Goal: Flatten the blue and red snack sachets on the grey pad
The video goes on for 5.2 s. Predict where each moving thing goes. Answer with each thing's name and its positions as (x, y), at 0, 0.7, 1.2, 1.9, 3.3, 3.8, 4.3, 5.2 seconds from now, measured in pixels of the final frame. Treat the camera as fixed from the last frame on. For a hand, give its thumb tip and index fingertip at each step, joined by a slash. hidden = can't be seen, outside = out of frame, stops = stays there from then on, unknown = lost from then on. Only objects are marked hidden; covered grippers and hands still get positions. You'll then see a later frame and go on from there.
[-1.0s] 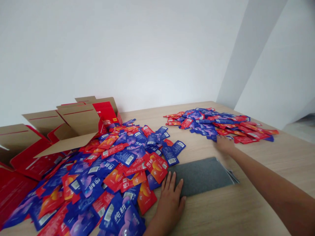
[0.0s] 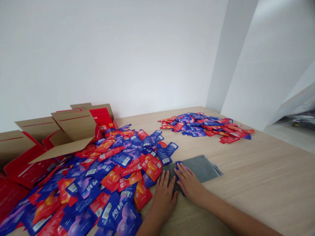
blue snack sachet: (181, 172) (177, 170) (188, 169) (186, 170) (193, 173) (172, 171) (185, 167) (176, 168)
right hand: (179, 181)/(174, 171) (175, 181)/(169, 170) (189, 180)/(181, 167) (185, 177)/(182, 165) (193, 163)/(189, 152) (176, 177)/(170, 167) (194, 175)/(184, 166) (178, 172)/(174, 162)

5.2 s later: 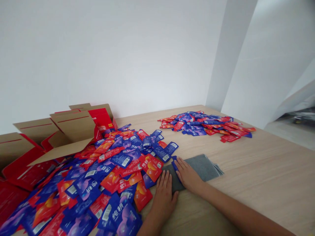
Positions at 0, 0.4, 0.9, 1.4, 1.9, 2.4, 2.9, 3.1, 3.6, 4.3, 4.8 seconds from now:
blue snack sachet: (177, 168) (181, 179) (197, 171) (185, 160) (186, 167) (159, 160) (141, 155) stops
red snack sachet: (178, 126) (178, 126) (178, 126) (178, 126) (178, 126) (178, 126) (178, 126) (178, 126) (183, 135) (199, 161) (211, 201)
right hand: (178, 172)/(174, 162) (184, 191)/(178, 175) (198, 162)/(195, 152) (185, 164)/(182, 156) (196, 173)/(185, 164) (159, 154)/(156, 148) (175, 133)/(176, 131) (173, 130)/(173, 129) unknown

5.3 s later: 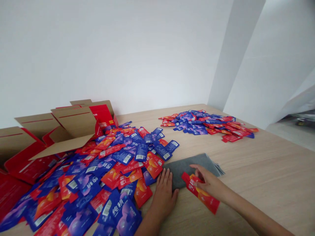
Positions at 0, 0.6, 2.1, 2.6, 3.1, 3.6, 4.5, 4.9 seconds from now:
red snack sachet: (201, 192) (178, 166) (185, 164) (188, 163) (195, 167) (180, 166) (189, 170) (180, 161)
right hand: (196, 182)/(189, 166) (181, 174)/(176, 163) (182, 171)/(179, 161) (187, 171)/(183, 161) (198, 163)/(188, 152) (181, 172)/(176, 163) (195, 162)/(188, 149) (183, 170)/(176, 161)

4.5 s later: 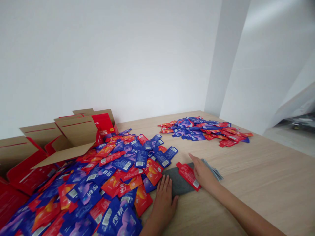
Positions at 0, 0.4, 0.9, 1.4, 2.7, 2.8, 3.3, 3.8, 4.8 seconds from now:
red snack sachet: (189, 176) (180, 167) (184, 175) (167, 166) (140, 152) stops
red snack sachet: hidden hidden hidden hidden (173, 137) (176, 145) (181, 170) (183, 172) (186, 172)
right hand: (195, 167)/(187, 155) (183, 176)/(176, 167) (192, 187)/(179, 174) (165, 159)/(162, 156) (176, 136)/(172, 136) (181, 141)/(176, 142) (182, 176)/(178, 166) (183, 179)/(181, 167) (187, 174)/(183, 163)

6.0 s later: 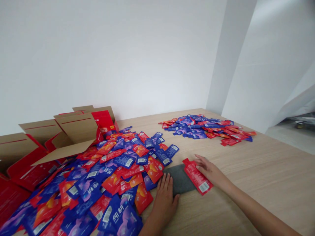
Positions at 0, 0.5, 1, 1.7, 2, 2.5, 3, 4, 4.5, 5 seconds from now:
red snack sachet: (197, 177) (181, 166) (181, 165) (182, 164) (183, 171) (166, 161) (132, 154) stops
blue snack sachet: hidden hidden hidden hidden hidden hidden (193, 135) (186, 175) (188, 170) (180, 174)
right hand: (197, 166)/(192, 156) (181, 173)/(178, 162) unknown

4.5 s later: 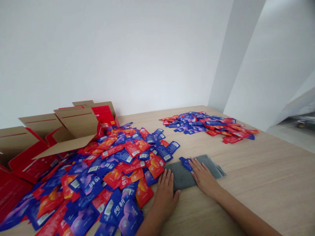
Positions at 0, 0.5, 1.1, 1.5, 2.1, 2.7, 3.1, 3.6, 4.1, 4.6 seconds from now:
blue snack sachet: (188, 166) (180, 170) (190, 162) (181, 176) (194, 167) (182, 174) (179, 168) (188, 174) (182, 177) (181, 168)
right hand: (192, 172)/(187, 161) (185, 177)/(180, 167) (197, 168)/(189, 153) (184, 179)/(180, 167) (194, 171)/(192, 161) (183, 182)/(178, 169) (180, 172)/(177, 162) (194, 177)/(186, 161) (185, 186)/(180, 171) (184, 175)/(180, 164)

